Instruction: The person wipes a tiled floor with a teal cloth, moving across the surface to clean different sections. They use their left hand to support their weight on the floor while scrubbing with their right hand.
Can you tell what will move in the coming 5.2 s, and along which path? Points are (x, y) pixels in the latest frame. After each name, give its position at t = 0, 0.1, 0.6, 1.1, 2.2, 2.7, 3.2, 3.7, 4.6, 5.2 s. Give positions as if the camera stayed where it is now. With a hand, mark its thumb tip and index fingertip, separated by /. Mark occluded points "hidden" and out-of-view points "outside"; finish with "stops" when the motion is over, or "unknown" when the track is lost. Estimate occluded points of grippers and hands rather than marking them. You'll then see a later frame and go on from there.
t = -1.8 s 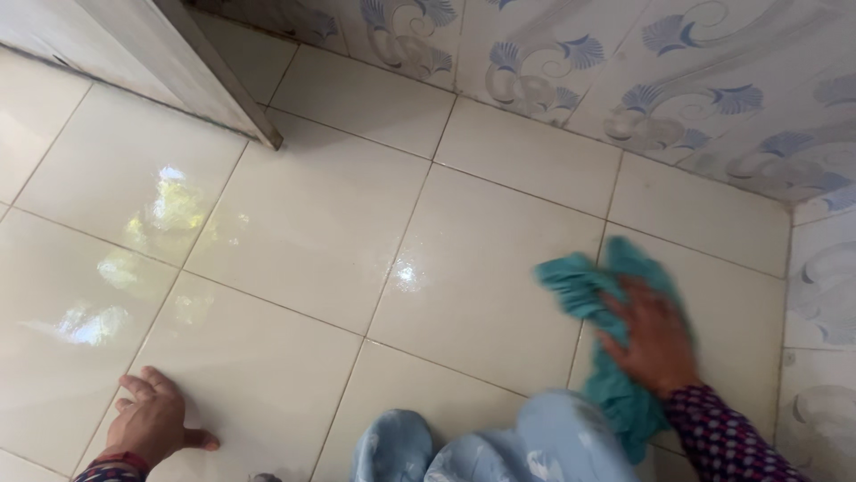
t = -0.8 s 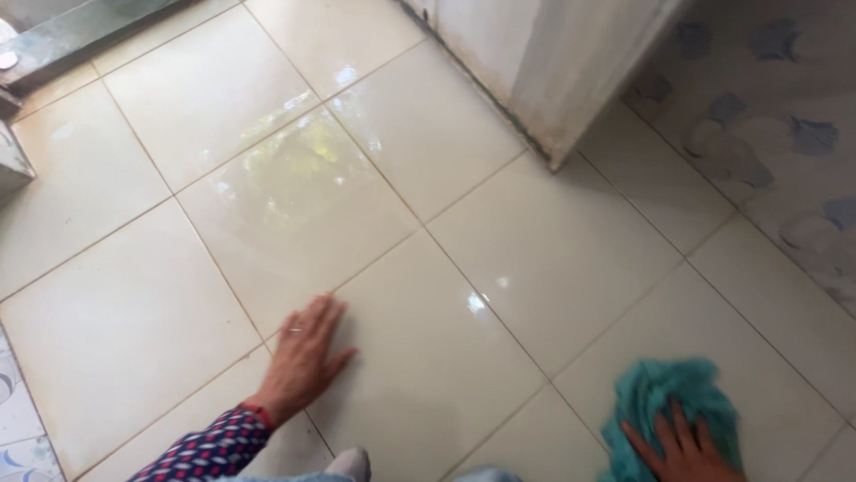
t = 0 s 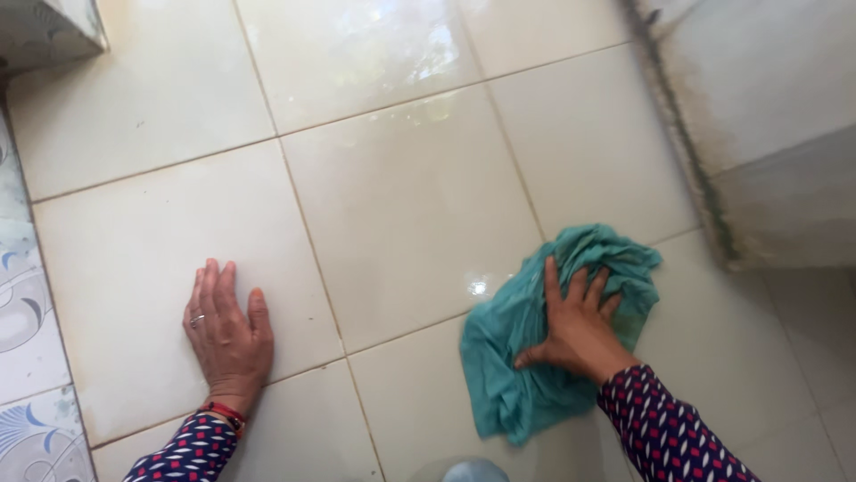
teal cloth: (555, 328) (540, 299) (502, 289) (495, 291) (336, 138) (247, 123) (127, 184) (278, 403) (364, 236) (167, 117)
left hand: (255, 294)/(227, 265) (257, 296)/(231, 268) (243, 308)/(208, 283) (237, 318)/(198, 291) (210, 346)/(175, 322) (195, 375)/(161, 347) (203, 424)/(154, 395) outside (219, 468)/(169, 453) outside
right hand: (515, 367)/(553, 256) (500, 341)/(543, 231) (471, 334)/(506, 220) (457, 330)/(497, 219) (314, 192)/(304, 71) (239, 186)/(192, 56) (138, 255)/(57, 161) (311, 475)/(250, 457) (373, 259)/(346, 210) (141, 164)/(106, 74)

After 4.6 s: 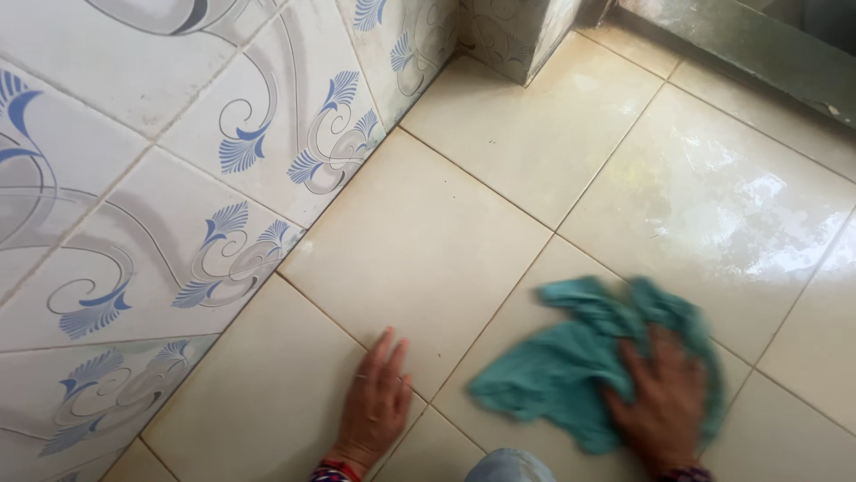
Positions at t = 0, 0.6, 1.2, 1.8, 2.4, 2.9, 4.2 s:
teal cloth: (615, 364) (593, 186) (292, 277) (389, 313) (543, 311) (396, 358) (312, 289)
left hand: (405, 379)/(401, 341) (363, 393)/(348, 349) (268, 432)/(243, 398) (299, 393)/(293, 353) (411, 416)/(402, 373) (408, 444)/(379, 402) (302, 357)/(270, 317)
right hand: (601, 381)/(625, 339) (547, 188)/(594, 139) (249, 321)/(251, 261) (396, 345)/(368, 302) (502, 363)/(518, 311) (406, 434)/(382, 379) (339, 333)/(319, 262)

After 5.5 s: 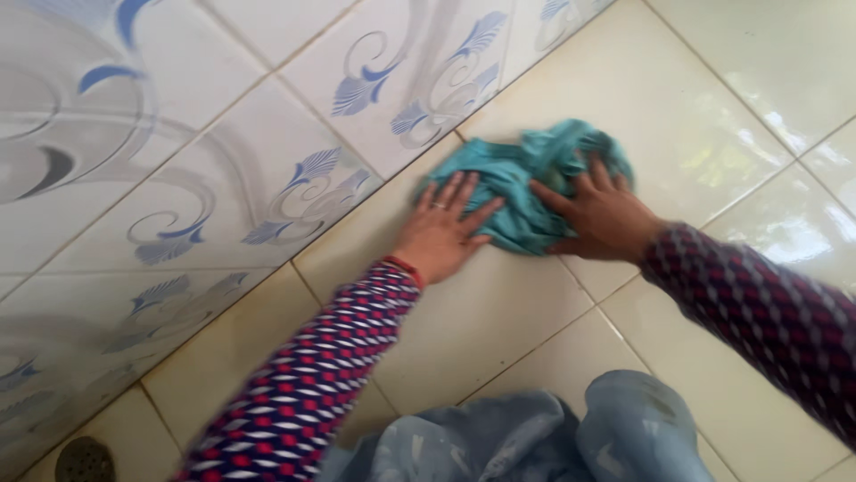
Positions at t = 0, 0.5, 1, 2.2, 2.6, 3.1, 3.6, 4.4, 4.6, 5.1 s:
teal cloth: (528, 187) (338, 248) (248, 317) (653, 307) (502, 346) (304, 370) (493, 352) (521, 424) (425, 431) (573, 262)
left hand: (487, 242)/(500, 200) (310, 310)/(315, 269) (237, 383)/(226, 348) (611, 337)/(626, 310) (454, 359)/(474, 332) (292, 438)/(279, 391) (449, 420)/(454, 356) outside/(466, 466) outside/(373, 470) (427, 424)/(393, 341)
right hand: (550, 255)/(531, 186) (373, 302)/(341, 246) (293, 388)/(251, 331) (626, 373)/(667, 323) (461, 436)/(509, 364) (351, 449)/(320, 401) (584, 440)/(537, 377) outside outside (544, 270)/(544, 225)

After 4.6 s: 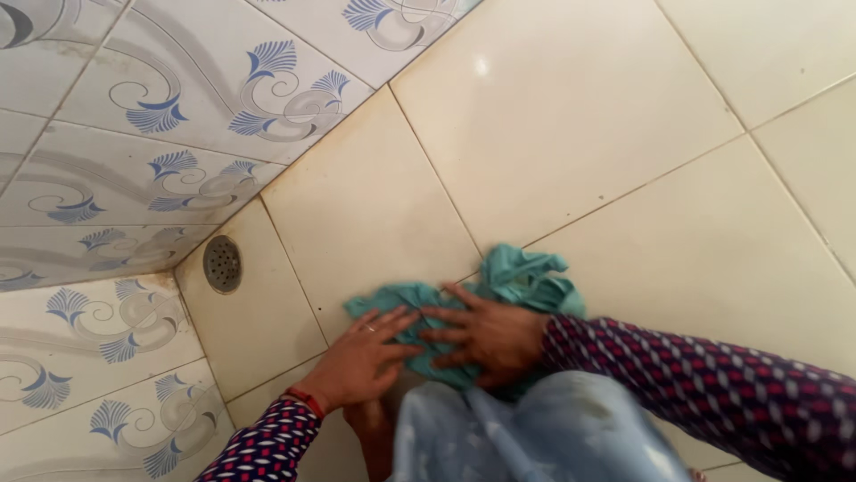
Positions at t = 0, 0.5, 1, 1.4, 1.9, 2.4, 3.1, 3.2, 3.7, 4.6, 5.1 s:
teal cloth: (468, 315) (636, 132) outside outside outside (590, 185) (497, 355) (511, 361) (480, 330) (236, 370) (300, 278)
left hand: (399, 362)/(419, 345) (470, 309)/(437, 229) (466, 310)/(444, 216) (468, 310)/(442, 226) (479, 330)/(453, 240) (463, 323)/(441, 232) (418, 287)/(442, 246) (440, 331)/(466, 306) (472, 379)/(496, 345) (276, 344)/(251, 326) (333, 282)/(326, 247)
right hand: (479, 383)/(434, 359) (598, 143)/(602, 90) outside outside (753, 48)/outside (512, 209)/(516, 142) (497, 409)/(469, 368) (551, 414)/(522, 381) (634, 360)/(573, 314) (610, 275)/(543, 166) (610, 270)/(538, 164)

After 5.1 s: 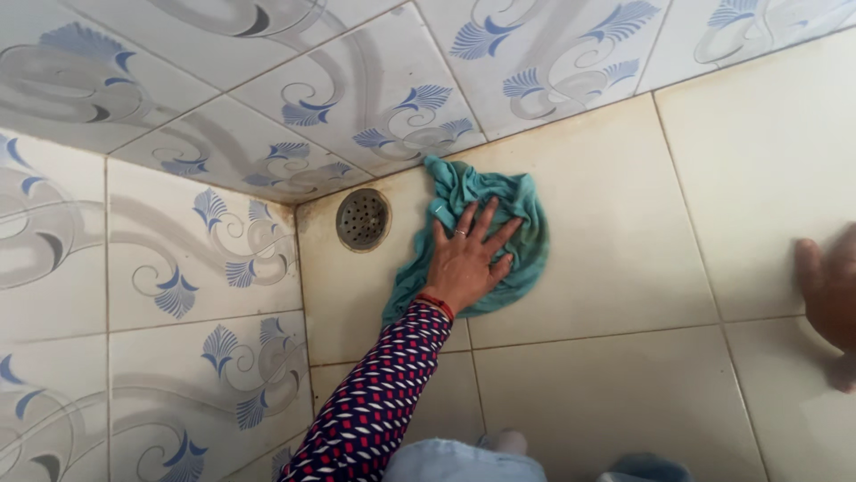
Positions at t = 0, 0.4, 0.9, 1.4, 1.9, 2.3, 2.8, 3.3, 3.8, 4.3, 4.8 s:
teal cloth: (475, 241) (371, 299) (350, 440) (435, 363) (528, 194) (574, 310) (607, 353) outside (691, 324) (518, 284) (646, 210)
left hand: (508, 260)/(516, 223) (399, 314)/(384, 281) (408, 408)/(387, 374) (477, 392)/(488, 349) (580, 207)/(588, 162) (622, 388)/(651, 346) (595, 414)/(616, 406) (724, 447)/(789, 425) (609, 371)/(617, 311) (494, 338)/(477, 289) (606, 261)/(601, 201)
right hand: (825, 383)/(784, 240) (826, 384)/(790, 240) (831, 389)/(801, 241) (814, 387)/(784, 243) (813, 381)/(825, 297) (768, 373)/(799, 325) (615, 392)/(625, 341) outside (650, 377)/(682, 313) (518, 333)/(507, 282) (651, 237)/(656, 181)

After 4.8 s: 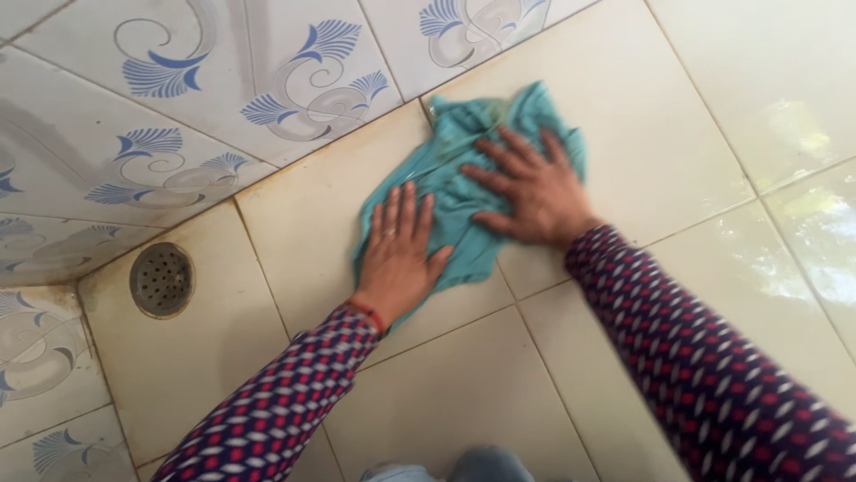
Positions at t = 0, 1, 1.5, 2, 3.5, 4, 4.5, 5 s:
teal cloth: (465, 194) (527, 337) (438, 340) (564, 246) (498, 165) (639, 241) (627, 297) (706, 259)
left hand: (449, 250)/(426, 195) (487, 392)/(495, 335) (429, 411)/(407, 348) (524, 290)/(538, 230) (463, 215)/(467, 159) (571, 297)/(596, 245) (562, 348)/(581, 283) (647, 290)/(675, 221)
right hand: (475, 218)/(465, 165) (519, 409)/(525, 349) (454, 393)/(428, 346) (575, 287)/(581, 237) (504, 205)/(491, 172) (688, 320)/(632, 263) (644, 364)/(608, 324) (713, 309)/(706, 268)

